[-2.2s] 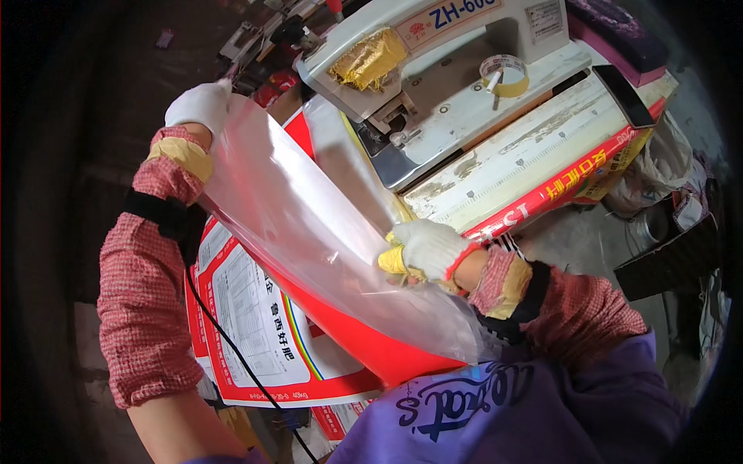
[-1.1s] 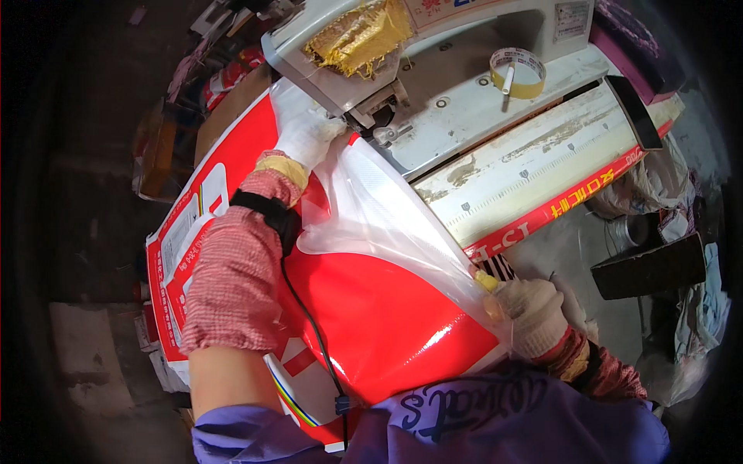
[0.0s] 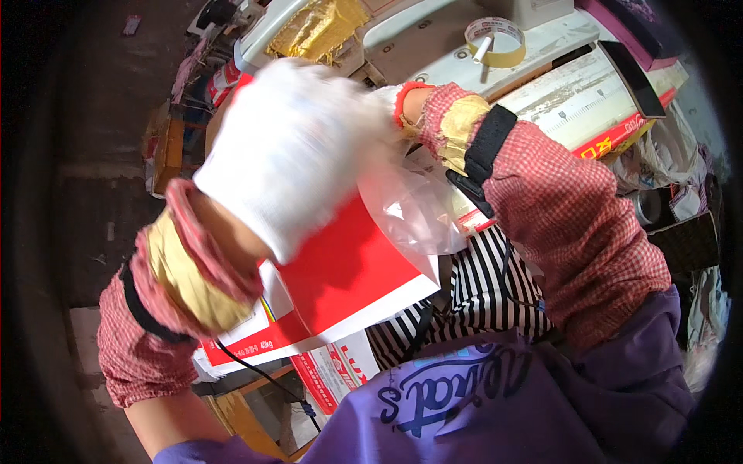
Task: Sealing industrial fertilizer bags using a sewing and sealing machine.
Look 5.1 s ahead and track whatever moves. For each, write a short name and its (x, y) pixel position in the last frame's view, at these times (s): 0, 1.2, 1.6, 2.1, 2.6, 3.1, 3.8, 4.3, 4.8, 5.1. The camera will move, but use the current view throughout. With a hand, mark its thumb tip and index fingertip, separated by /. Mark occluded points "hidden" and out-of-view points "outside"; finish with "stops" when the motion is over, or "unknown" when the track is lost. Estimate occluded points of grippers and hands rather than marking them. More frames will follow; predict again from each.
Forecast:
red and white fertilizer bag with clear liner: (337, 249) (288, 220) (283, 193) (291, 178) (268, 190) (279, 196) (222, 168) (195, 207) (201, 358) (254, 371)
left hand: (357, 145)/(341, 124) (403, 359)/(400, 334) (295, 345)/(297, 321) (271, 296)/(244, 268) (405, 322)/(398, 311) (259, 281)/(256, 268) (327, 131)/(323, 123) (150, 349)/(143, 342) (278, 369)/(284, 350) (298, 424)/(303, 408)
right hand: (375, 144)/(366, 141) (388, 213)/(391, 194) (357, 170)/(365, 159) (359, 182)/(361, 176) (354, 175)/(355, 156) (380, 182)/(383, 180) (348, 160)/(346, 137) (257, 213)/(273, 203) (343, 395)/(338, 369) (324, 200)/(303, 230)

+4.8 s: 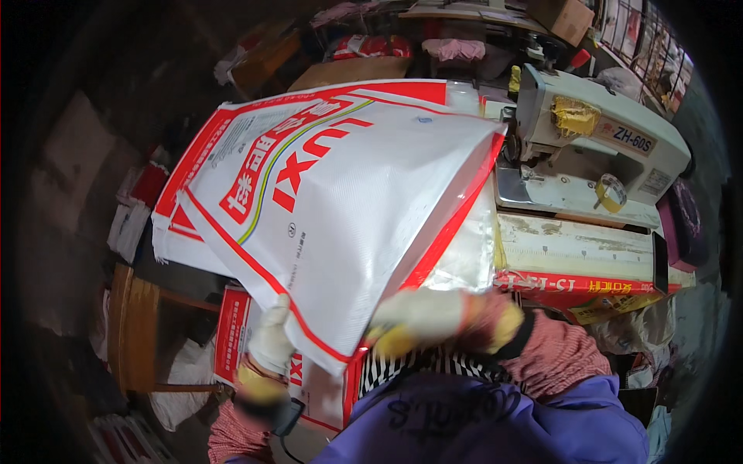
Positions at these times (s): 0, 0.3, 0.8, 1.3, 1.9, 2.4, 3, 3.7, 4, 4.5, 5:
red and white fertilizer bag with clear liner: (331, 203) (287, 280) (266, 376) (286, 371) (281, 351) (293, 368) stops
red and white fertilizer bag with clear liner: (221, 145) (221, 145) (221, 145) (221, 145) (221, 145) (221, 145) (340, 169) (339, 163) (338, 157) (335, 159) (333, 170)
left hand: (282, 296)/(296, 283) (228, 367)/(240, 353) (339, 455)/(334, 455) (346, 448)/(346, 448) (310, 423)/(313, 424) (271, 368)/(261, 365) (436, 236)/(432, 221) (413, 172)/(411, 180) (441, 191)/(434, 197) (435, 184)/(427, 185) (365, 201)/(355, 198)
right hand: (384, 357)/(373, 332) (484, 191)/(432, 198) (341, 308)/(342, 304) (306, 325)/(296, 317) (318, 320)/(316, 322) (425, 253)/(414, 247) (493, 211)/(485, 206) (451, 214)/(456, 215) (464, 175)/(458, 194) (441, 184)/(447, 198) (382, 295)/(371, 294)

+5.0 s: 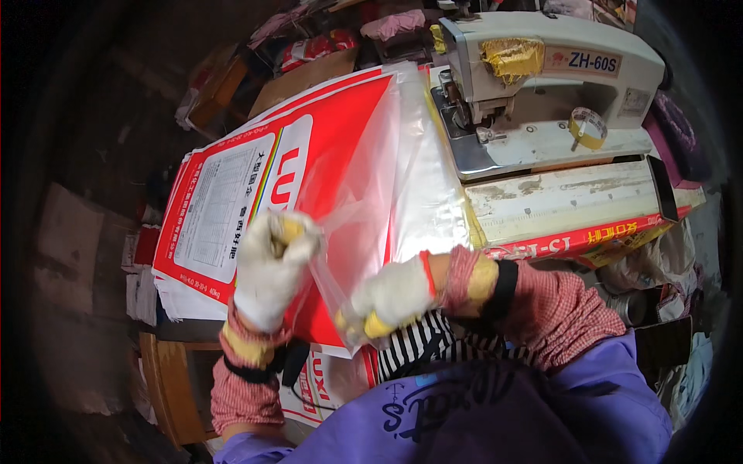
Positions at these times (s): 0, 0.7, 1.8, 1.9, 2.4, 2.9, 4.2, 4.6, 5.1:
red and white fertilizer bag with clear liner: (284, 203) (297, 231) (293, 203) (327, 190) (344, 215) (312, 231) (377, 261) (366, 209) (355, 180)
left hand: (312, 231)/(303, 231) (350, 244)/(347, 237) outside outside outside (356, 15)/(349, 11) (419, 88)/(414, 88) (409, 69)/(409, 68) (488, 252)/(479, 222)
right hand: (366, 307)/(358, 308) (376, 150)/(358, 154) (349, 349)/(333, 341) (409, 324)/(398, 319) (470, 225)/(474, 187) (393, 239)/(395, 223) (490, 245)/(496, 217) (461, 157)/(460, 155) (459, 162)/(454, 159)

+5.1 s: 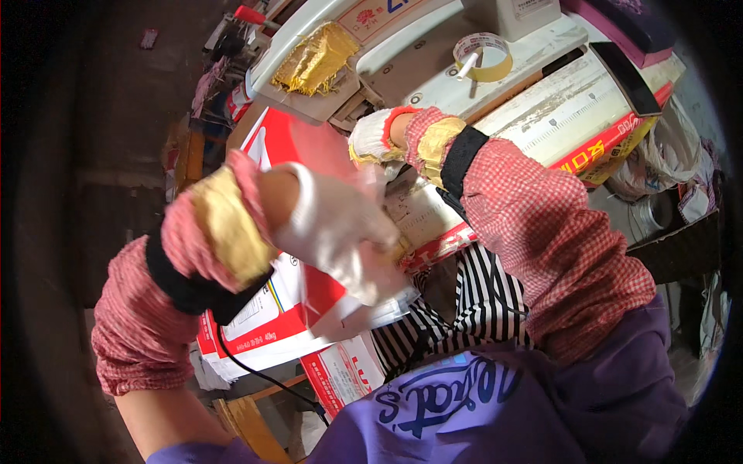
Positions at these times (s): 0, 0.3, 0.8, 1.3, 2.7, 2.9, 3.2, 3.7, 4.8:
red and white fertilizer bag with clear liner: (308, 215) (291, 221) (304, 229) (262, 186) (265, 199) (256, 167) (270, 191) (208, 180) (220, 318)
left hand: (367, 287)/(367, 249) (309, 296)/(299, 279) (379, 371)/(378, 356) (346, 329)/(329, 317) (387, 322)/(391, 300) (350, 271)/(366, 254) (310, 307)/(323, 286) (351, 182)/(351, 177) (230, 383)/(222, 378)
right hand: (371, 167)/(368, 164) (359, 178)/(364, 174) (407, 217)/(413, 227) (358, 194)/(364, 193) (348, 203)/(355, 207) (342, 183)/(343, 195) (373, 200)/(378, 192) (355, 165)/(347, 165) (316, 375)/(320, 366)

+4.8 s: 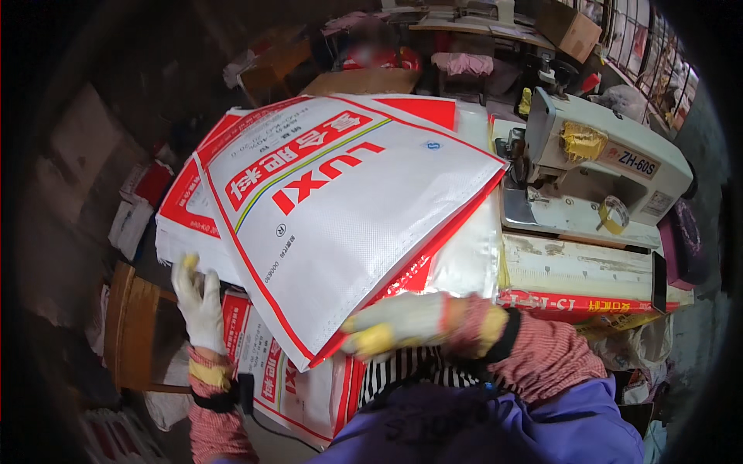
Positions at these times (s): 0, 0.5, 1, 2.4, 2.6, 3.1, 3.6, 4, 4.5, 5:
red and white fertilizer bag with clear liner: (342, 203) (301, 274) (256, 361) (337, 382) stops
red and white fertilizer bag with clear liner: (197, 203) (197, 203) (197, 203) (197, 203) (346, 180) (340, 182) (333, 188) (333, 214) (333, 236) (347, 212)
left hand: (210, 272)/(201, 259) (281, 384)/(294, 372) (308, 454)/(313, 459) (439, 263)/(432, 247) (438, 241)/(432, 231) (424, 187)/(425, 198) (361, 238)/(366, 233) (335, 410)/(340, 406) (459, 177)/(460, 177) (456, 78)/(450, 75)
right hand: (359, 338)/(349, 331) (488, 177)/(467, 181) (353, 330)/(353, 324) (515, 244)/(507, 246) (506, 224)/(498, 225) (443, 237)/(451, 243) (403, 260)/(383, 258) (483, 151)/(468, 148) (382, 231)/(381, 214) (365, 254)/(357, 235)

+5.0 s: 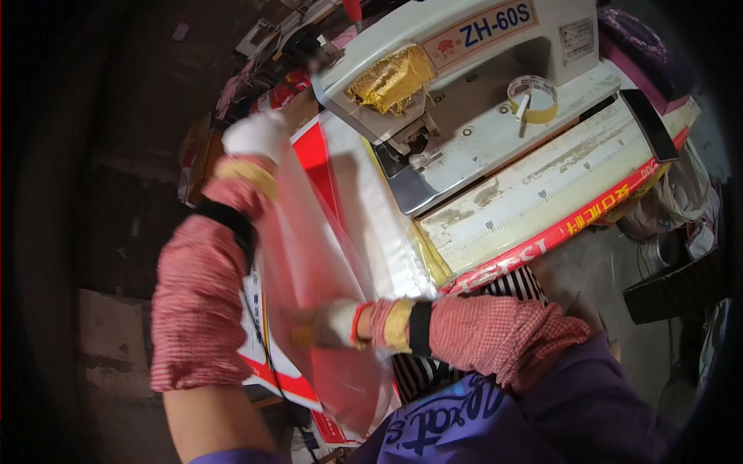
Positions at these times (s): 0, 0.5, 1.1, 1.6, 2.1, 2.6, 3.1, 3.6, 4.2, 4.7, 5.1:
red and white fertilizer bag with clear liner: (308, 278) (330, 251) (330, 264) (385, 302) (391, 310) (393, 256) (331, 219) (311, 225) (299, 197) (284, 210) (306, 202)
left hand: (271, 129)/(269, 126) (194, 100)/(194, 98) (210, 81)/(203, 94) (359, 146)/(358, 146) (377, 162)/(385, 157) (325, 104)/(329, 99) (416, 251)/(416, 231) (338, 401)/(331, 388) (421, 409)/(408, 390) (357, 345)/(360, 313) (317, 282)/(294, 252)
right hand: (298, 338)/(295, 320) (412, 278)/(404, 252) (389, 284)/(392, 265) (491, 321)/(479, 306) (509, 329)/(510, 300) (436, 231)/(442, 229) (413, 200)/(410, 199) (414, 216)/(416, 213) (394, 203)/(406, 207) (394, 210)/(400, 204) (392, 224)/(398, 230)

